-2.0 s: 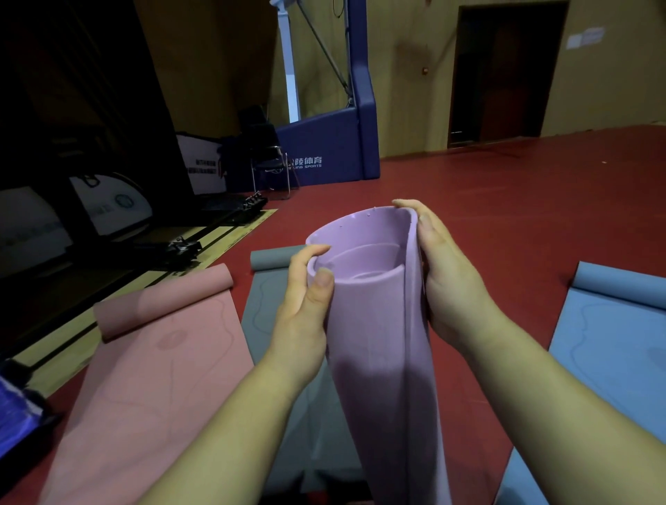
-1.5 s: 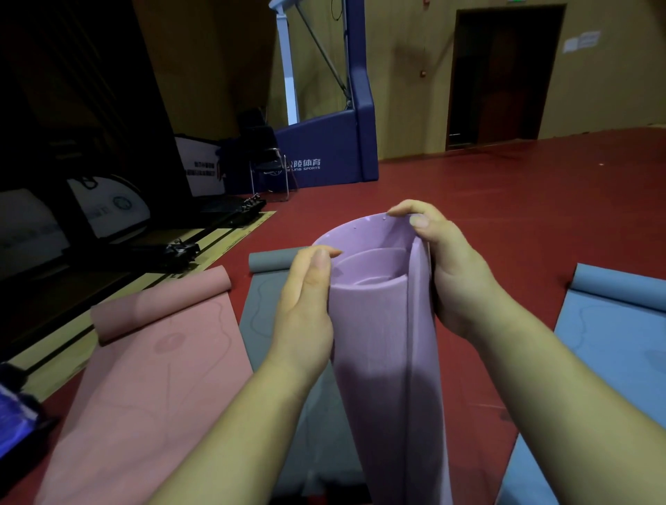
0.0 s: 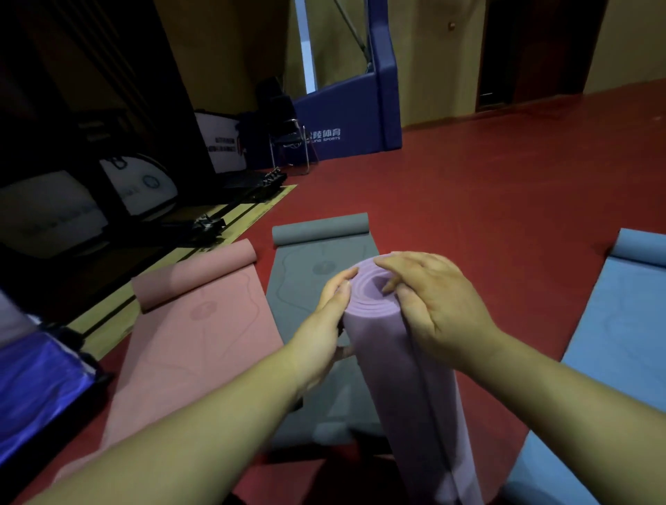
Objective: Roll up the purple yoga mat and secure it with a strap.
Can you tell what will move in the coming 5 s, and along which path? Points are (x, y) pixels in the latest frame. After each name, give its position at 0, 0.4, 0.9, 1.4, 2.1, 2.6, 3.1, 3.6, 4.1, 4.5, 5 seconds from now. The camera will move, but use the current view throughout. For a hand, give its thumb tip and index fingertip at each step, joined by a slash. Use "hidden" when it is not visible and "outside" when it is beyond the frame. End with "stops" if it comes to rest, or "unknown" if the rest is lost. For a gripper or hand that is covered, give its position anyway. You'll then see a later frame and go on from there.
purple yoga mat: (411, 396) (319, 398) (227, 468) (218, 474) (349, 373) (390, 378) (389, 375) (380, 374) (372, 366) (370, 362) (380, 365)
black elastic strap: hidden hidden outside outside (271, 276) (345, 276) (358, 285) (356, 273) (350, 269) (348, 275) (370, 264)
left hand: (344, 280)/(364, 270) (176, 321)/(211, 317) outside outside (268, 273)/(263, 287) (381, 316)/(348, 294) (359, 338)/(344, 304) (349, 330)/(332, 295) (337, 309)/(308, 281) (334, 300)/(292, 303) (362, 331)/(327, 303)
right hand: (402, 285)/(377, 261) (212, 327)/(229, 310) (87, 475)/(113, 442) (95, 472)/(121, 447) (308, 270)/(312, 278) (407, 249)/(404, 242) (388, 245)/(379, 245) (378, 232)/(374, 254) (359, 291)/(369, 242) (364, 287)/(374, 242) (371, 282)/(386, 237)

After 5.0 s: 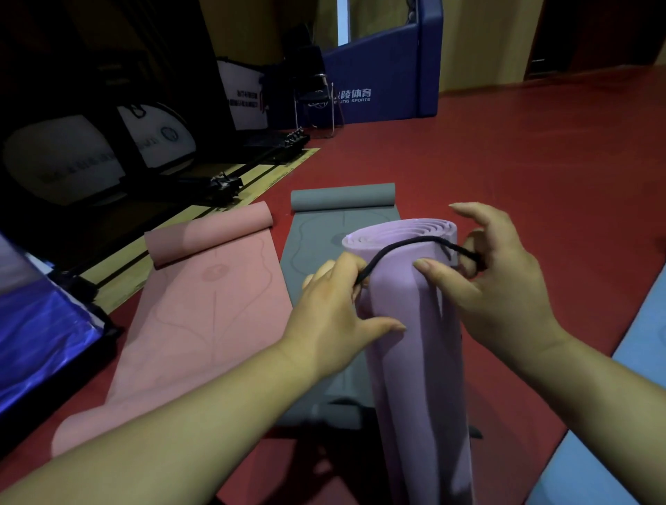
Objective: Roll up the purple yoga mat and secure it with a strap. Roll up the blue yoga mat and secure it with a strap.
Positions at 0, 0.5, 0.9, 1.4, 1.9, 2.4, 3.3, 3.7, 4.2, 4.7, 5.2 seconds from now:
purple yoga mat: (418, 364) (409, 362) (411, 366) (416, 373) (442, 370) (513, 316) (526, 370) stops
black elastic strap: (414, 241) (404, 290) (407, 334) (415, 374) (440, 380) (509, 290) (533, 322) stops
blue yoga mat: (619, 437) (619, 437) (619, 437) (619, 437) (619, 437) (619, 437) (619, 437) outside outside outside outside
left hand: (405, 326)/(365, 287) (382, 310)/(355, 287) (392, 389)/(358, 283) (407, 411)/(366, 310) (439, 433)/(404, 318) (501, 345)/(475, 268) (601, 480)/(603, 444) outside outside outside outside
right hand: (425, 264)/(454, 206) (425, 312)/(454, 232) (424, 373)/(459, 283) (432, 412)/(453, 316) (459, 405)/(487, 321) (534, 309)/(560, 272) outside outside outside outside outside

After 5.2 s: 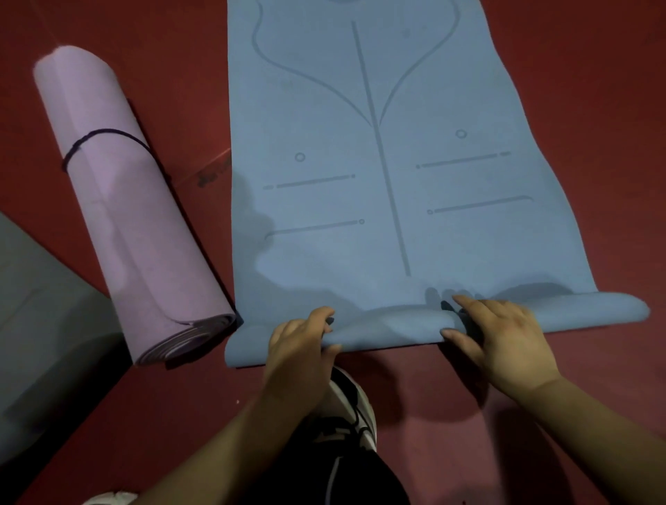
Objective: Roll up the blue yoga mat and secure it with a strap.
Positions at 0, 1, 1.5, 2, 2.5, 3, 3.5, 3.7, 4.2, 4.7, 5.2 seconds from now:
blue yoga mat: (385, 172) (355, 215) (336, 217) (314, 222) (292, 197) (306, 210) (358, 194) (352, 196) (344, 200) (350, 205) (396, 184)
left hand: (334, 349)/(331, 314) (299, 338)/(302, 308) (305, 358)/(303, 322) (304, 340)/(303, 309) (300, 324)/(300, 305) (320, 338)/(312, 317) (343, 350)/(325, 322) (340, 328)/(326, 302) (337, 320)/(326, 297) (355, 335)/(340, 311) (352, 315)/(340, 298)
right hand: (448, 329)/(462, 301) (404, 336)/(417, 312) (417, 359)/(425, 327) (414, 338)/(411, 307) (415, 341)/(420, 308) (435, 341)/(441, 310) (438, 328)/(438, 298) (440, 320)/(445, 292) (428, 315)/(443, 280) (444, 321)/(455, 285) (439, 326)/(453, 284)

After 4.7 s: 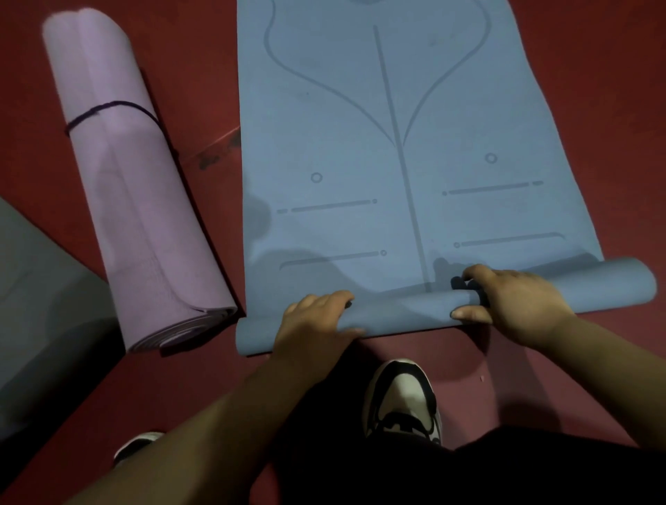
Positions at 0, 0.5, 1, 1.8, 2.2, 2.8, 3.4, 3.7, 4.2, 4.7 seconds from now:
blue yoga mat: (406, 177) (408, 170) (427, 184) (423, 190) (421, 184) (418, 179) (421, 194) (423, 196) (421, 191) (421, 187)
left hand: (364, 325)/(348, 301) (360, 305)/(348, 288) (391, 325)/(367, 290) (372, 313)/(361, 287) (377, 305)/(368, 265) (371, 326)/(366, 277) (371, 340)/(372, 294) (374, 347)/(368, 306) (375, 317)/(370, 283) (373, 314)/(363, 271)
right hand: (454, 314)/(466, 277) (448, 319)/(463, 276) (468, 311)/(481, 282) (450, 317)/(459, 286) (444, 315)/(447, 274) (437, 315)/(438, 273) (439, 337)/(433, 296) (439, 332)/(434, 296) (431, 324)/(433, 283) (428, 330)/(434, 280)

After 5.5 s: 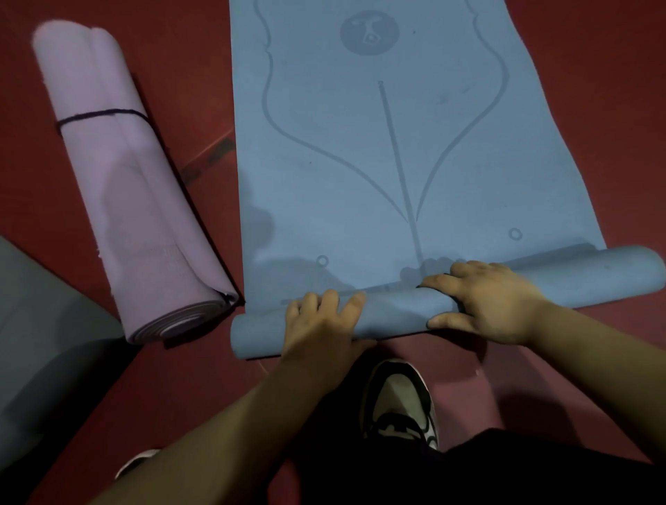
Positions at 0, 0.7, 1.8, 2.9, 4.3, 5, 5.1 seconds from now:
blue yoga mat: (404, 190) (406, 182) (405, 164) (401, 149) (420, 169) (417, 161) (417, 157)
left hand: (372, 341)/(353, 299) (372, 319)/(355, 278) (361, 301)/(351, 256) (350, 265)/(337, 230) (366, 302)/(358, 264) (361, 285)/(351, 245) (360, 283)/(348, 240)
right hand: (432, 320)/(422, 284) (423, 308)/(422, 270) (412, 297)/(416, 255) (403, 278)/(405, 224) (410, 321)/(416, 264) (408, 296)/(414, 248) (408, 287)/(408, 241)

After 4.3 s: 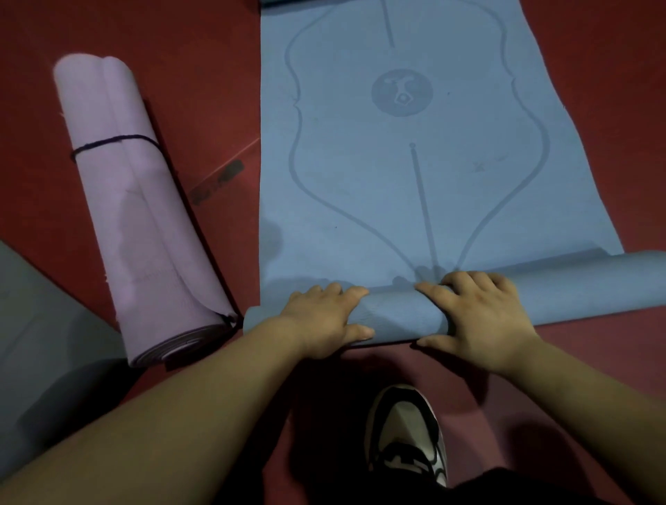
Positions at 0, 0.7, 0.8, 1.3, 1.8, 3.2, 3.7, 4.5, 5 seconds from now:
blue yoga mat: (425, 193) (422, 186) (422, 182) (419, 174) (418, 169) (432, 192) (442, 204) (441, 198) (440, 195)
left hand: (371, 326)/(363, 286) (367, 308)/(356, 267) (365, 306)/(353, 262) (360, 298)/(347, 256) (358, 296)/(341, 245) (360, 360)/(353, 302) (364, 374)/(360, 319) (361, 337)/(348, 294) (359, 341)/(346, 285)
right hand: (416, 346)/(422, 287) (414, 320)/(419, 270) (414, 312)/(414, 264) (414, 307)/(422, 260) (411, 287)/(416, 245) (427, 357)/(415, 296) (424, 384)/(419, 324) (398, 353)/(412, 299) (396, 328)/(402, 283)

